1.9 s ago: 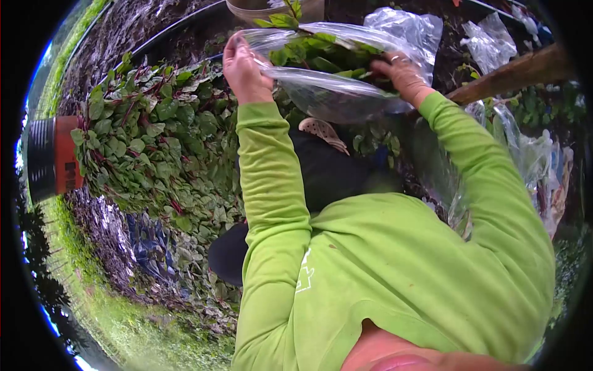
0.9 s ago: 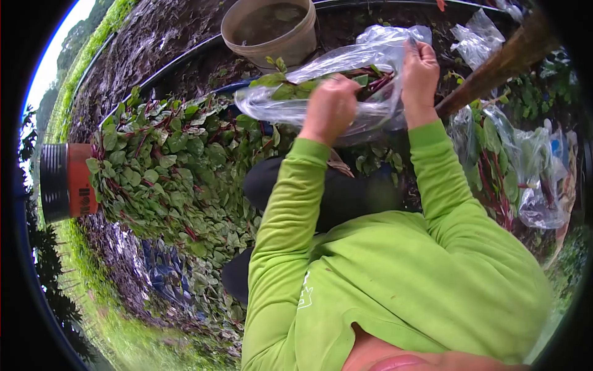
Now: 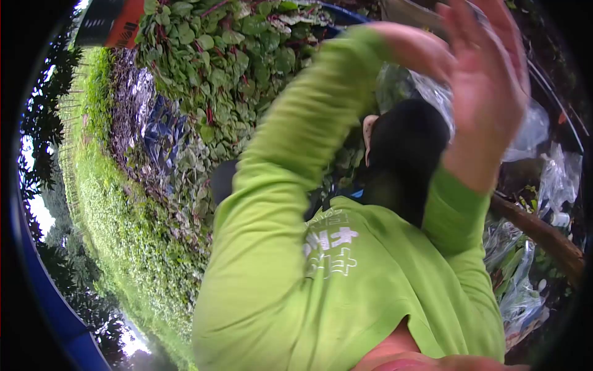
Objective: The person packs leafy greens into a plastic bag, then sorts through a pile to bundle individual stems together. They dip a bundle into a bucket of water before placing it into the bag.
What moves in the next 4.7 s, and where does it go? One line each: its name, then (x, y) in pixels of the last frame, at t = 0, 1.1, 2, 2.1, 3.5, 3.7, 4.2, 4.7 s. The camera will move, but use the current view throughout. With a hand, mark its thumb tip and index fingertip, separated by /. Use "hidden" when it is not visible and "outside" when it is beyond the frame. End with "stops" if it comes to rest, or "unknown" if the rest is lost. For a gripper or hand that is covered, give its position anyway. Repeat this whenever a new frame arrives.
bunch of red-stemmed leafy greens: hidden (312, 143) (300, 185) (299, 183) (295, 156) (294, 166) (314, 163) (322, 166)
left hand: (448, 86)/(451, 90) (265, 134)/(265, 132) (261, 184)/(261, 187) (262, 178)/(262, 178) (217, 140)/(217, 127) (255, 144)/(259, 133) (311, 167)/(317, 163) (321, 130)/(321, 116)
right hand: (485, 20)/outside (331, 139)/(332, 136) (320, 187)/(315, 182) (322, 184)/(316, 178) (319, 163)/(315, 157) (309, 173)/(304, 171) (324, 162)/(318, 151) (332, 165)/(329, 160)

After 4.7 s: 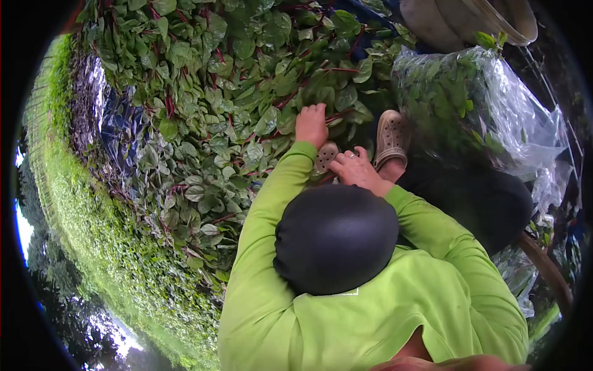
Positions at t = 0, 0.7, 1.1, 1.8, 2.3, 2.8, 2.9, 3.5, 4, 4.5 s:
bunch of red-stemmed leafy greens: (326, 176) (313, 182) (311, 178) (315, 188) (309, 183) (316, 187) (315, 188) (302, 190) (305, 190) (310, 184)
left hand: (322, 126)/(322, 107) (272, 95)/(272, 89) (310, 120)/(308, 118) (255, 114)/(252, 109) (270, 172)/(261, 167) (319, 130)/(321, 118) (316, 130)/(315, 118) (248, 99)/(252, 100) (263, 115)/(261, 106) (302, 130)/(321, 155)
right hand: (339, 175)/(335, 169) (337, 176)/(332, 170) (332, 169)/(328, 164) (336, 183)/(330, 178) (330, 183)/(323, 177) (334, 182)/(327, 177) (333, 181)/(325, 176) (328, 184)/(321, 179) (330, 182)/(324, 177) (325, 176)/(320, 171)

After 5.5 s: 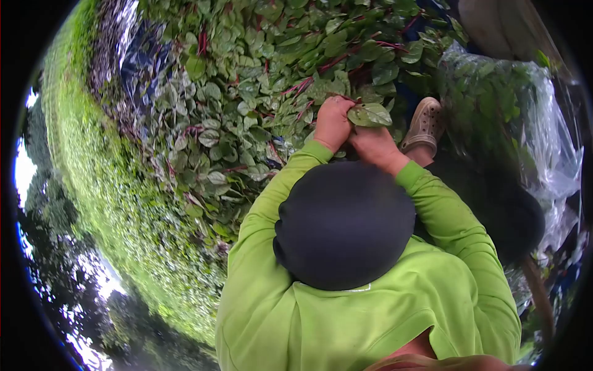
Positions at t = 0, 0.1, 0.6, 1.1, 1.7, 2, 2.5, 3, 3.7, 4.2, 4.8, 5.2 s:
bunch of red-stemmed leafy greens: (350, 144) (345, 147) (345, 151) (339, 147) (312, 150) (315, 151) (319, 155) (304, 164) (327, 154) (338, 148) (352, 142) (351, 143)
left hand: (347, 111)/(352, 102) (328, 106)/(336, 96) (331, 130)/(337, 123) (330, 137)/(337, 132) (309, 110)/(306, 114) (329, 111)/(331, 129) (323, 112)/(317, 117) (279, 108)/(272, 109) (308, 148)/(310, 139) (324, 100)/(324, 94) (353, 93)/(357, 81) (351, 87)/(353, 83)
right hand: (350, 136)/(345, 128) (358, 144)/(353, 137) (366, 140)/(355, 135) (361, 136)/(353, 133) (330, 133)/(327, 131) (330, 144)/(326, 141) (331, 143)/(330, 140) (318, 148)/(315, 145) (340, 144)/(331, 136) (357, 138)/(353, 133) (367, 134)/(363, 127) (369, 142)/(362, 133)

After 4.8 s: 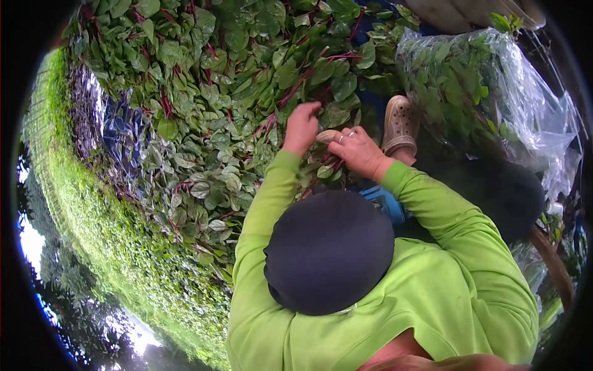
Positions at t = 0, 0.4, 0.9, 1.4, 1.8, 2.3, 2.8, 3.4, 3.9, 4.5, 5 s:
bunch of red-stemmed leafy greens: (327, 167) (326, 169) (332, 161) (334, 153) (326, 161) (315, 165) (323, 164) (318, 161) (321, 170) (316, 172) (315, 170)
left hand: (317, 118)/(318, 105) (314, 112)/(315, 107) (329, 150)/(321, 118) (328, 113)/(318, 100) (301, 108)/(301, 98) (318, 139)/(319, 131) (299, 93)/(298, 88) (278, 136)/(284, 129) (296, 124)/(298, 118) (321, 147)/(314, 131) (270, 129)/(269, 112)
right hand: (339, 155)/(334, 150) (343, 163)/(334, 157) (340, 157)/(334, 144) (342, 163)/(341, 157) (343, 168)/(340, 158) (334, 168)/(332, 160) (346, 158)/(337, 150) (347, 150)/(333, 139) (341, 167)/(334, 160) (330, 164)/(327, 154) (338, 166)/(333, 159)

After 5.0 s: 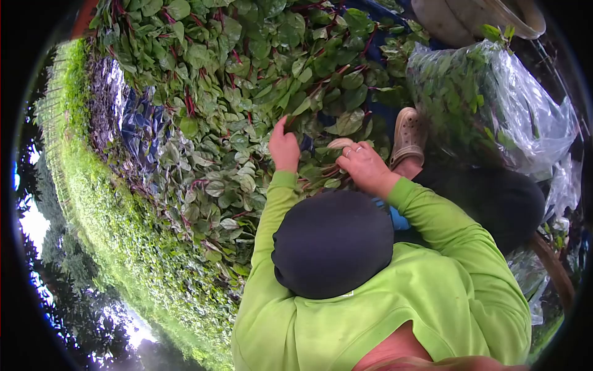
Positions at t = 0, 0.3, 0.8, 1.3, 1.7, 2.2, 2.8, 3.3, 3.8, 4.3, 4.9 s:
long red stem with a leaf: hidden hidden hidden (343, 94) (341, 95) (334, 94) (323, 95) (290, 129) (273, 150) hidden hidden
left hand: (287, 133)/(286, 117) (300, 158)/(309, 144) (320, 97)/(327, 86) (326, 124)/(332, 114) (335, 107)/(335, 99) (337, 124)/(339, 116) (302, 129)/(305, 115) (281, 142)/(281, 134) (308, 118)/(312, 107) (329, 154)/(333, 149) (322, 126)/(322, 118)
right hand: (348, 171)/(344, 164) (344, 167)/(338, 162) (351, 163)/(345, 156) (350, 169)/(341, 160) (354, 168)/(349, 161) (355, 161)/(353, 152) (348, 169)/(346, 158) (347, 168)/(343, 160) (347, 170)/(341, 162) (344, 163)/(340, 157) (348, 170)/(344, 162)

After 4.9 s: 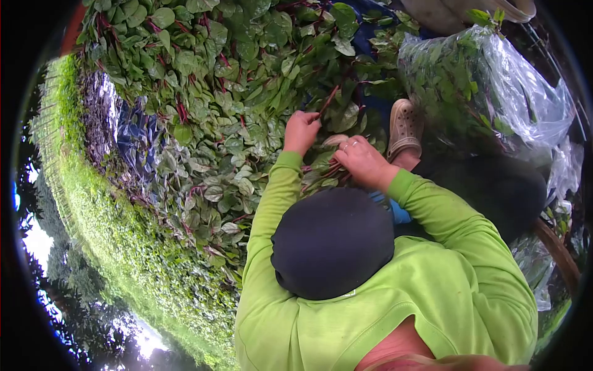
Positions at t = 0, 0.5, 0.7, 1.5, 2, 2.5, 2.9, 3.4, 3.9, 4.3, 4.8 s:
left hand: (316, 124)/(315, 115) (322, 106)/(324, 98) (323, 105)/(323, 96) (309, 149)/(316, 148) (280, 124)/(277, 117) (329, 149)/(322, 145) (272, 150)/(270, 151) (321, 145)/(317, 140) (298, 163)/(300, 161) (301, 147)/(296, 142) (327, 149)/(330, 143)

